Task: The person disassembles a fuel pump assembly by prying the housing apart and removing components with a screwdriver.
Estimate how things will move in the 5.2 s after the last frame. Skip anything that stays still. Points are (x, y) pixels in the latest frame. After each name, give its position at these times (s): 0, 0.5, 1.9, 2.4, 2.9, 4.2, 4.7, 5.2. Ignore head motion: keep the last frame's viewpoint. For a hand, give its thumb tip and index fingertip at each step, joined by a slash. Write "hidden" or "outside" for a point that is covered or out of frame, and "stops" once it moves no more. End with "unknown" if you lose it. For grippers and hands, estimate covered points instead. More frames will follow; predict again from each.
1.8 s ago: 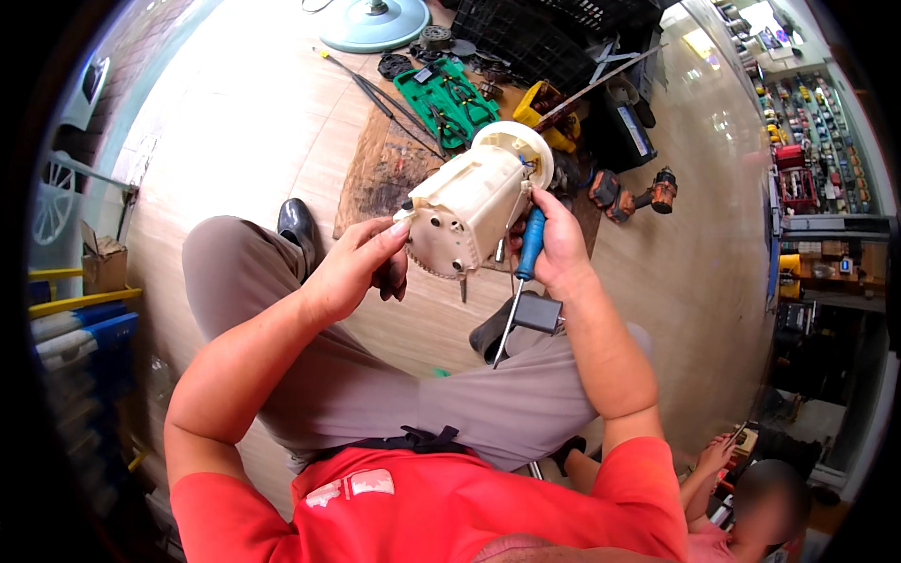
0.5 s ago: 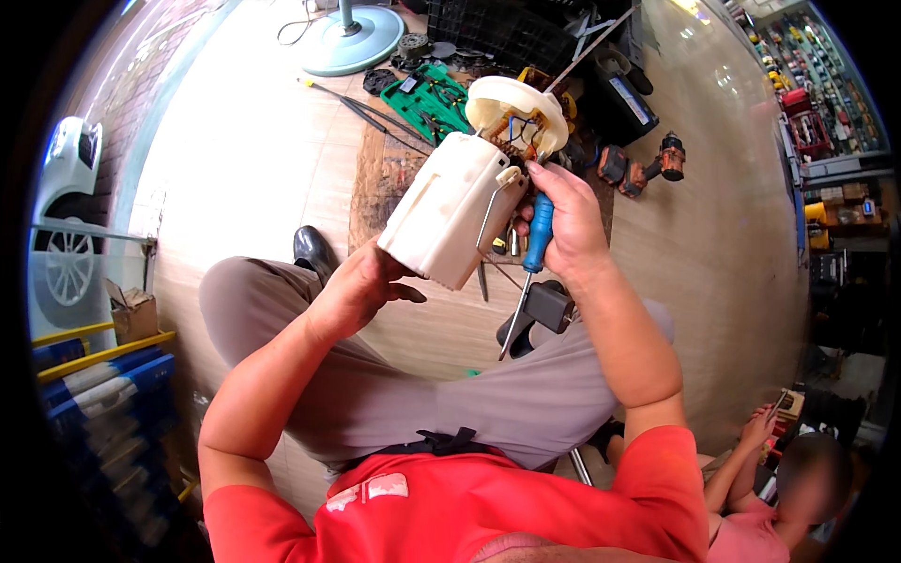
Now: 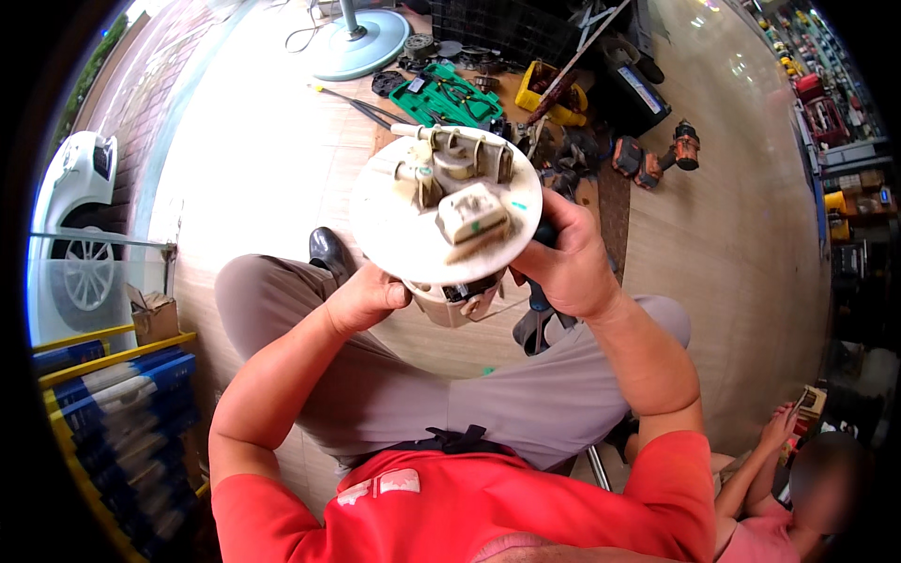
white plastic fuel pump assembly: (449, 232) (467, 216) (461, 235) (458, 233) (439, 226) (450, 227) (466, 251) (489, 281)
blue-handled screwdriver: (539, 301) hidden (547, 270) (540, 277) (525, 305) (500, 286) (565, 288) (609, 216)
left hand: (406, 297)/(446, 237) (428, 301)/(423, 218) (408, 227)/(451, 243) (414, 234)/(443, 240) (442, 308)/(436, 222) (418, 258)/(438, 211) (419, 223)/(457, 217) (475, 260)/(493, 224)
right hand: (494, 244)/(490, 212) (495, 244)/(491, 183) (512, 181)/(505, 195) (508, 185)/(499, 196) (492, 232)/(475, 200) (472, 289)/(474, 217) (631, 203)/(604, 171) (664, 169)/(645, 157)

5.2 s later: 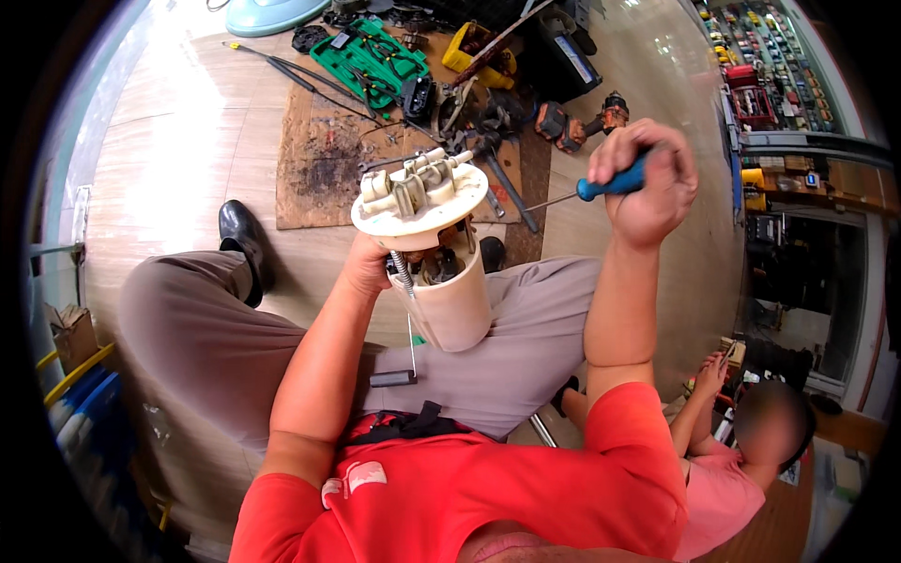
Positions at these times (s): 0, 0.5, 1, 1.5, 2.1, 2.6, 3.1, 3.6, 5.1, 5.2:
white plastic fuel pump assembly: (434, 253) (422, 228) (420, 218) (406, 214) (414, 221) (436, 275) (424, 259) (401, 288) (469, 309) (470, 307)
blue-handled screwdriver: (584, 190) (480, 228) hidden hidden hidden hidden hidden hidden (479, 309) (468, 311)
left hand: (420, 231)/(434, 190) (408, 230)/(408, 179) (416, 223)/(410, 180) (392, 216)/(386, 177) (412, 217)/(403, 180) (438, 265)/(437, 241) (420, 247)/(418, 220) (386, 274)/(385, 251) (468, 277)/(486, 233) (467, 282)/(490, 241)
right hand: (646, 150)/(628, 136) (456, 244)/(445, 222) (431, 239)/(432, 194) (431, 229)/(419, 201) (442, 232)/(435, 212) (460, 281)/(466, 274) (446, 275)/(436, 256) (430, 294)/(433, 291) (516, 370)/(501, 275) (488, 373)/(480, 283)

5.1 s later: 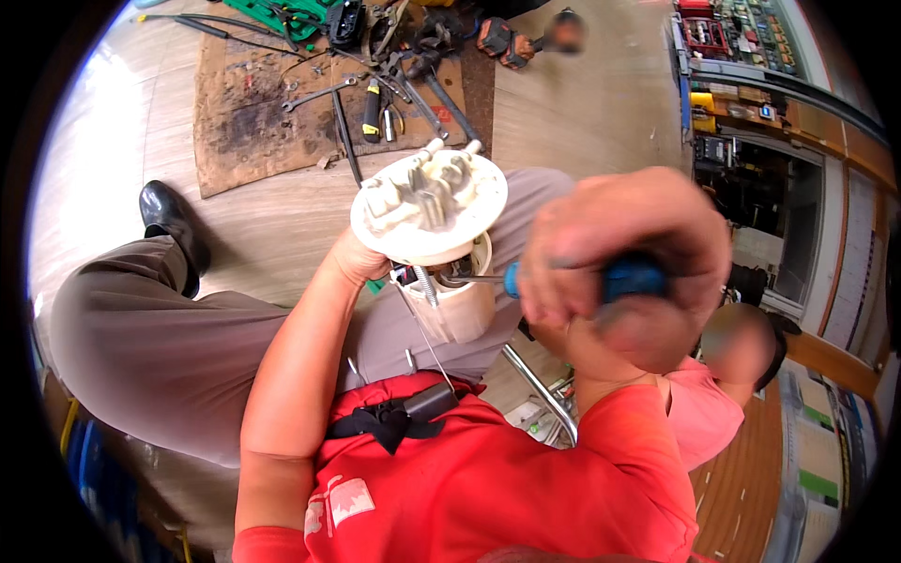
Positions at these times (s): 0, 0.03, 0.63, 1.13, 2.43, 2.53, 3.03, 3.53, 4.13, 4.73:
white plastic fuel pump assembly: (438, 251) (438, 248) (414, 244) (412, 232) (372, 277) (370, 279) (368, 279) (366, 277) (349, 279) (376, 281)
blue-handled screwdriver: (515, 280) (494, 285) (474, 309) (476, 305) (468, 327) (464, 326) (448, 351) (434, 345) (436, 350) (486, 308)
left hand: (434, 212)/(445, 155) (433, 218)/(450, 164) (399, 208)/(406, 168) (397, 216)/(400, 179) (367, 297)/(348, 246) (367, 298)/(348, 247) (365, 303)/(341, 248) (372, 295)/(339, 247) (325, 283)/(323, 249) (370, 327)/(340, 244)
right hand: (596, 375)/(538, 218) (552, 385)/(500, 232) (530, 469)/(512, 405) (592, 437)/(550, 362) (531, 412)/(528, 376) (530, 414)/(525, 380) (518, 465)/(503, 424) (475, 464)/(483, 418) (483, 457)/(485, 416) (619, 360)/(563, 342)

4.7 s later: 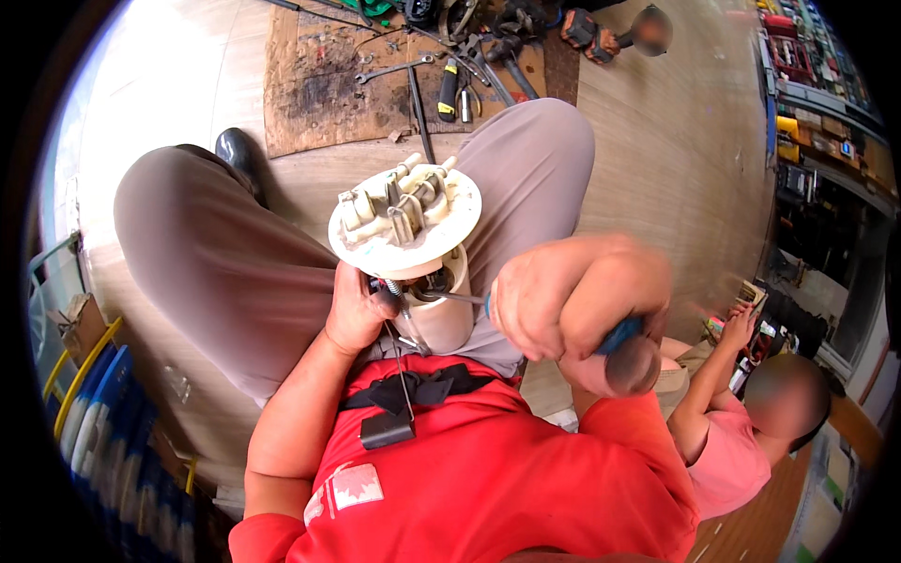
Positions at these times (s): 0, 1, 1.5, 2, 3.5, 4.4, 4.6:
white plastic fuel pump assembly: (417, 258) (415, 258) (407, 256) (399, 251) (419, 257) (428, 267) (416, 265)
blue-handled screwdriver: (491, 303) (442, 360) (423, 348) (395, 348) (448, 359) (476, 350) (466, 367)
left hand: (395, 301)/(391, 215) (409, 284)/(396, 228) (385, 275)/(390, 226) (368, 244)/(375, 229) (419, 288)/(407, 229) (423, 346)/(423, 229) (408, 316)/(401, 230)
right hand: (626, 399)/(576, 360) (426, 479)/(459, 451) (377, 471)/(418, 448) (366, 445)/(399, 437) (444, 492)/(462, 452) (524, 463)/(540, 413) (493, 501)/(512, 465)

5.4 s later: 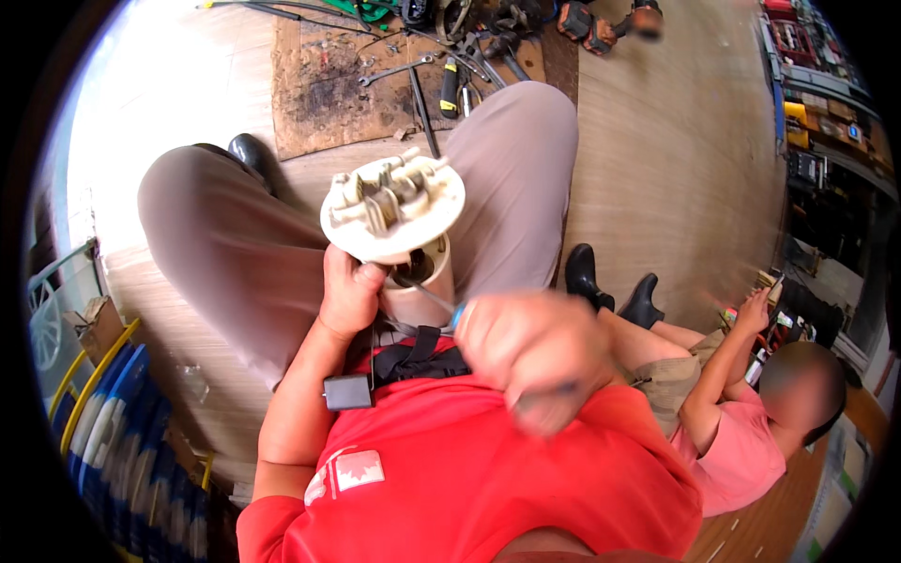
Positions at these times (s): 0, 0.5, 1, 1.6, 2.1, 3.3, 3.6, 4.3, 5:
white plastic fuel pump assembly: (403, 242) (402, 238) (413, 238) (375, 222) (406, 226) (393, 230) (417, 225) (403, 227) (403, 229)
blue-handled screwdriver: (460, 314) (455, 284) (419, 310) (387, 342) (421, 306) (468, 297) (467, 271) (511, 257) (445, 295)
left hand: (382, 262)/(388, 209) (386, 264)/(400, 214) (409, 250)/(397, 212) (382, 271)/(365, 209) (411, 248)/(389, 206) (376, 240)/(343, 191) (415, 260)/(387, 193) (383, 255)/(372, 204) (397, 266)/(372, 215)
right hand: (500, 411)/(512, 385) (505, 356)/(523, 337) (386, 421)/(428, 403) (355, 465)/(388, 447) (375, 408)/(423, 394) (486, 416)/(495, 383) (496, 377)/(499, 341) (624, 306)/(579, 302) (474, 432)/(475, 384)

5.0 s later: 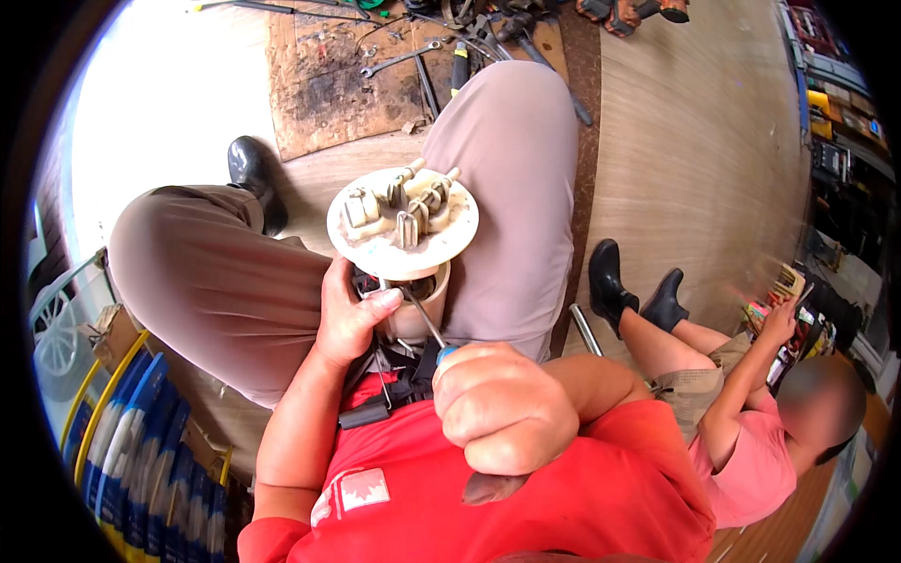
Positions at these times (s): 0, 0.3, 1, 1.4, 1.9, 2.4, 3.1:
white plastic fuel pump assembly: (405, 251) (397, 258) (397, 267) (402, 281) (426, 274) (405, 278) (376, 164)
blue-handled screwdriver: (446, 352) (510, 319) (558, 272) (543, 285) (525, 311) (534, 368) (745, 327)
left hand: (398, 298)/(373, 232) (386, 316)/(360, 236) (384, 343)/(354, 242) (391, 357)/(369, 242) (406, 337)/(394, 249) (402, 326)/(390, 261) (231, 126)/(343, 70)
right hand: (475, 500)/(478, 452) (650, 408)/(603, 393) (707, 278)/(679, 262) (696, 265)/(665, 264) (689, 311)/(636, 301) (660, 446)/(620, 398) (836, 302)/(823, 238)

